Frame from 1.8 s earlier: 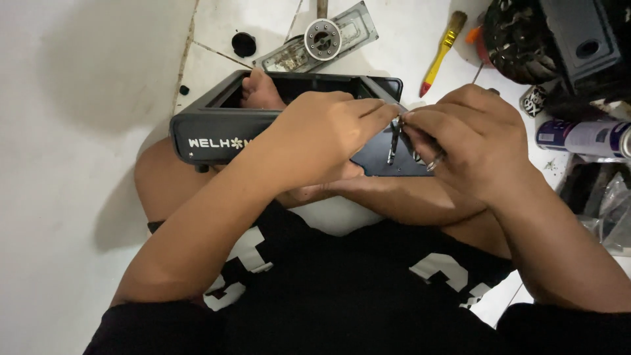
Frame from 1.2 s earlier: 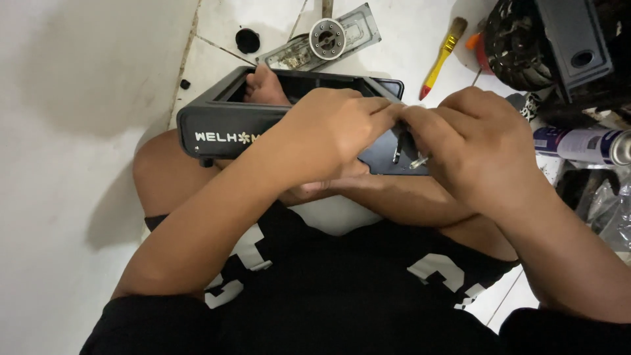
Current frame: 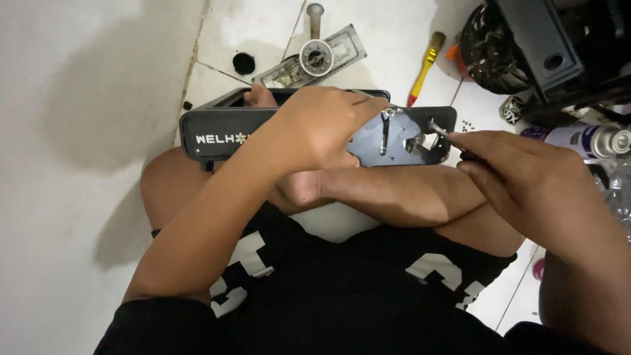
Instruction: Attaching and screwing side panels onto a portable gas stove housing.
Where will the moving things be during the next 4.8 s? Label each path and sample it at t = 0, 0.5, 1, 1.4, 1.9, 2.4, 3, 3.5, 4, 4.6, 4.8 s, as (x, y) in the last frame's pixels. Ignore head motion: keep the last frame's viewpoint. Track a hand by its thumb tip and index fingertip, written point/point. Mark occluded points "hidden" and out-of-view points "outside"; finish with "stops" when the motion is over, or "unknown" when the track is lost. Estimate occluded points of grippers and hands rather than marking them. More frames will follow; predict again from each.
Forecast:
black portable gas stove housing: (311, 130) (316, 126) (314, 127) (312, 126) (311, 125) (312, 124) (316, 123) stops
black-handled screwdriver: (461, 147) (491, 132) (458, 101) (444, 106) (442, 106) (425, 113) (424, 102) (418, 99) (406, 103) (412, 99) (410, 97)
left hand: (350, 157)/(383, 101) (349, 151)/(382, 104) (349, 148)/(382, 97) (348, 150)/(381, 98) (348, 148)/(382, 96) (348, 146)/(379, 99) (349, 145)/(381, 96) (347, 144)/(378, 92) stops
right hand: (474, 175)/(461, 141) (468, 135)/(491, 116) (474, 113)/(515, 79) (446, 116)/(470, 85) (446, 115)/(464, 84) (443, 132)/(458, 99) (436, 95)/(463, 75) (437, 110)/(455, 85) (419, 89)/(438, 70) (410, 79)/(471, 83) (424, 103)/(443, 77)

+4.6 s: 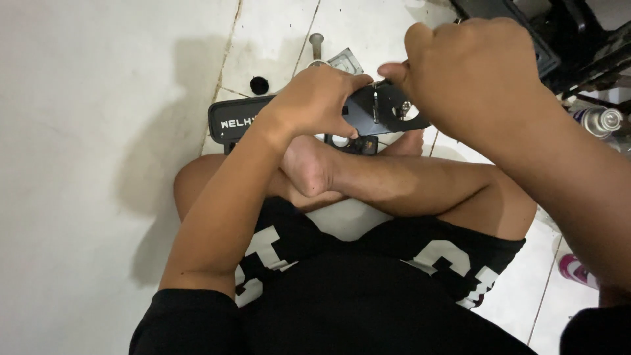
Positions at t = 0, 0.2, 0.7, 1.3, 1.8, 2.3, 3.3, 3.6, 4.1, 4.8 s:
black portable gas stove housing: (318, 113) (317, 114) (317, 114) (321, 112) (321, 114) (316, 109) (310, 77) (334, 83) (357, 38) (316, 81)
black-handled screwdriver: (392, 77) (389, 74) (387, 74) (403, 71) (393, 77) (398, 72) (515, 116) (499, 112) (510, 117) (539, 141)
left hand: (346, 135)/(365, 81) (346, 136)/(365, 82) (345, 136)/(365, 82) (347, 136)/(366, 82) (345, 135)/(366, 83) (344, 131)/(362, 80) (308, 147)/(323, 137) (303, 169)/(322, 169) (290, 132)/(306, 124) (361, 157)/(362, 114)
right hand: (388, 60)/(439, 54) (402, 77)/(414, 53) (398, 75)/(401, 53) (413, 83)/(433, 66) (403, 82)/(418, 66) (402, 82)/(422, 64) (503, 117)/(508, 101) (503, 77)/(474, 58) (458, 147)/(488, 65) (394, 185)/(442, 125)

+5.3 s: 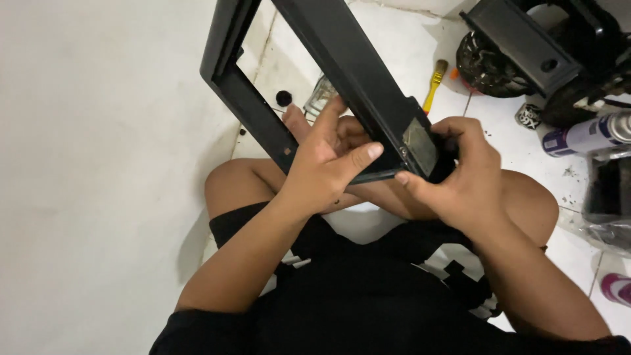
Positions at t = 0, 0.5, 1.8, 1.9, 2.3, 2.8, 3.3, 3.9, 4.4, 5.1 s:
black portable gas stove housing: (335, 79) (328, 78) (326, 96) (328, 93) (334, 98) (338, 91) (330, 90) (308, 96) (308, 85) (307, 92)
black-handled screwdriver: (449, 148) (446, 147) hidden hidden (446, 161) (452, 155) (456, 146) (458, 115) (430, 101) hidden
left hand: (371, 152)/(361, 92) (374, 145)/(370, 96) (349, 149)/(340, 106) (338, 145)/(336, 107) (268, 112)/(243, 93) (296, 135)/(279, 105) (274, 128)/(258, 111) (232, 143)/(252, 116) (308, 110)/(295, 73) (377, 130)/(321, 99)
right hand: (399, 180)/(440, 127) (399, 174)/(438, 127) (368, 202)/(404, 125) (372, 196)/(409, 127) (403, 173)/(436, 114) (408, 164)/(444, 108) (426, 152)/(442, 106) (469, 93)/(432, 74) (468, 51)/(416, 68) (349, 151)/(356, 44)

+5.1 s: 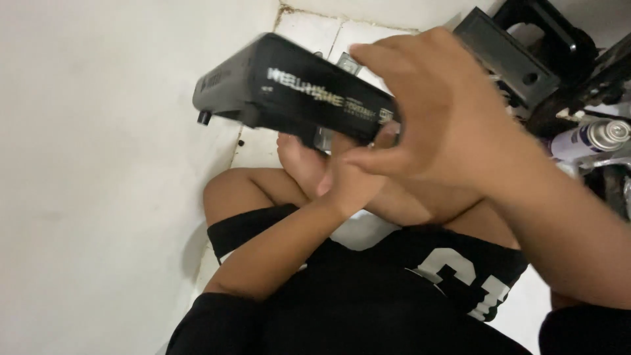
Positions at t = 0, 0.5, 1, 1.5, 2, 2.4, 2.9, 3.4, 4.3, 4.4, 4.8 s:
black portable gas stove housing: (311, 99) (313, 83) (334, 128) (336, 154) (315, 155) (310, 165) (306, 170) (303, 169) (310, 168) (308, 168) (318, 166)
black-handled screwdriver: hidden hidden hidden hidden hidden hidden (425, 144) (427, 157) (425, 167) (424, 166) hidden
left hand: (377, 136)/(323, 107) (406, 172)/(398, 143) (217, 131)/(126, 59) (252, 155)/(201, 82) (228, 144)/(185, 93) (201, 144)/(176, 97) (323, 168)/(312, 161) (344, 134)/(341, 93) (351, 146)/(363, 121) (351, 143)/(364, 118) (363, 134)/(380, 103)
right hand: (352, 153)/(358, 52) (384, 117)/(408, 27) (452, 86)/(470, 11) (424, 95)/(415, 40) (397, 112)/(424, 42) (391, 128)/(417, 58) (384, 159)/(420, 83) (391, 174)/(414, 97) (403, 173)/(421, 121) (407, 169)/(426, 115) (414, 149)/(432, 85)

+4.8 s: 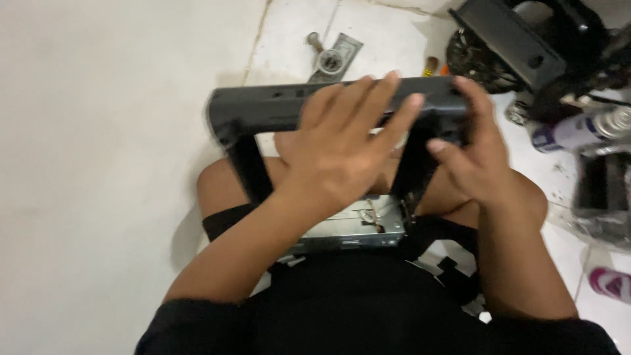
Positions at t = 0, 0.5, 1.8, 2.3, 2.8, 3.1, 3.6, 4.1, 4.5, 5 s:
black portable gas stove housing: (335, 158) (361, 161) (360, 163) (349, 167) (344, 158) (340, 160) (341, 161) (344, 161) (340, 161) (348, 160)
left hand: (388, 127)/(411, 96) (299, 159)/(258, 77) (295, 156)/(278, 101) (309, 166)/(276, 93) (289, 157)/(271, 108) (289, 155)/(271, 109) (292, 159)/(273, 112) (296, 161)/(279, 110) (296, 161)/(278, 102) (307, 166)/(285, 99)
right hand: (434, 147)/(461, 81) (463, 130)/(478, 73) (466, 131)/(473, 66) (342, 137)/(302, 80) (337, 139)/(282, 100) (334, 138)/(280, 98) (347, 133)/(286, 93) (350, 132)/(296, 87) (382, 140)/(350, 86) (421, 239)/(424, 227)

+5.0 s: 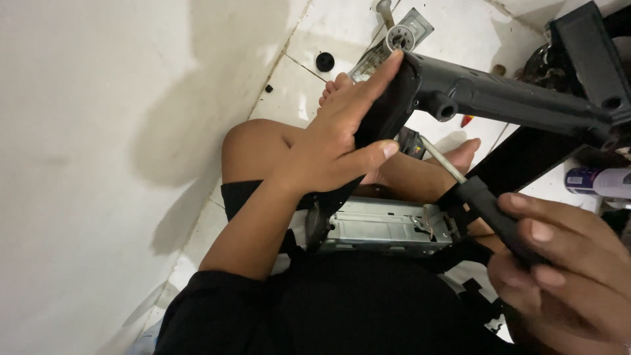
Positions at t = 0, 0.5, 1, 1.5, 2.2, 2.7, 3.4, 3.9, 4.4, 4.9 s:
black portable gas stove housing: (449, 158) (445, 158) (445, 161) (451, 159) (446, 161) (450, 163) (454, 163) (465, 167) (456, 165) (468, 167)
black-handled screwdriver: (488, 207) (468, 187) (517, 194) (537, 157) (579, 75) (578, 83) (578, 82) (582, 80) hidden hidden
left hand: (390, 149)/(395, 60) (391, 151)/(397, 61) (389, 150)/(395, 64) (390, 154)/(398, 67) (392, 146)/(393, 58) (394, 142)/(395, 58) (396, 125)/(399, 41) (398, 127)/(430, 62) (397, 125)/(419, 59) (392, 112)/(398, 46)
right hand: (499, 264)/(535, 265) (476, 238)/(510, 241) (568, 205)/(621, 190) (520, 133)/(537, 63) (445, 115)/(435, 62) (443, 106)/(433, 52) (435, 106)/(430, 49) (440, 111)/(444, 45) (623, 174)/(579, 99) (557, 156)/(620, 111)

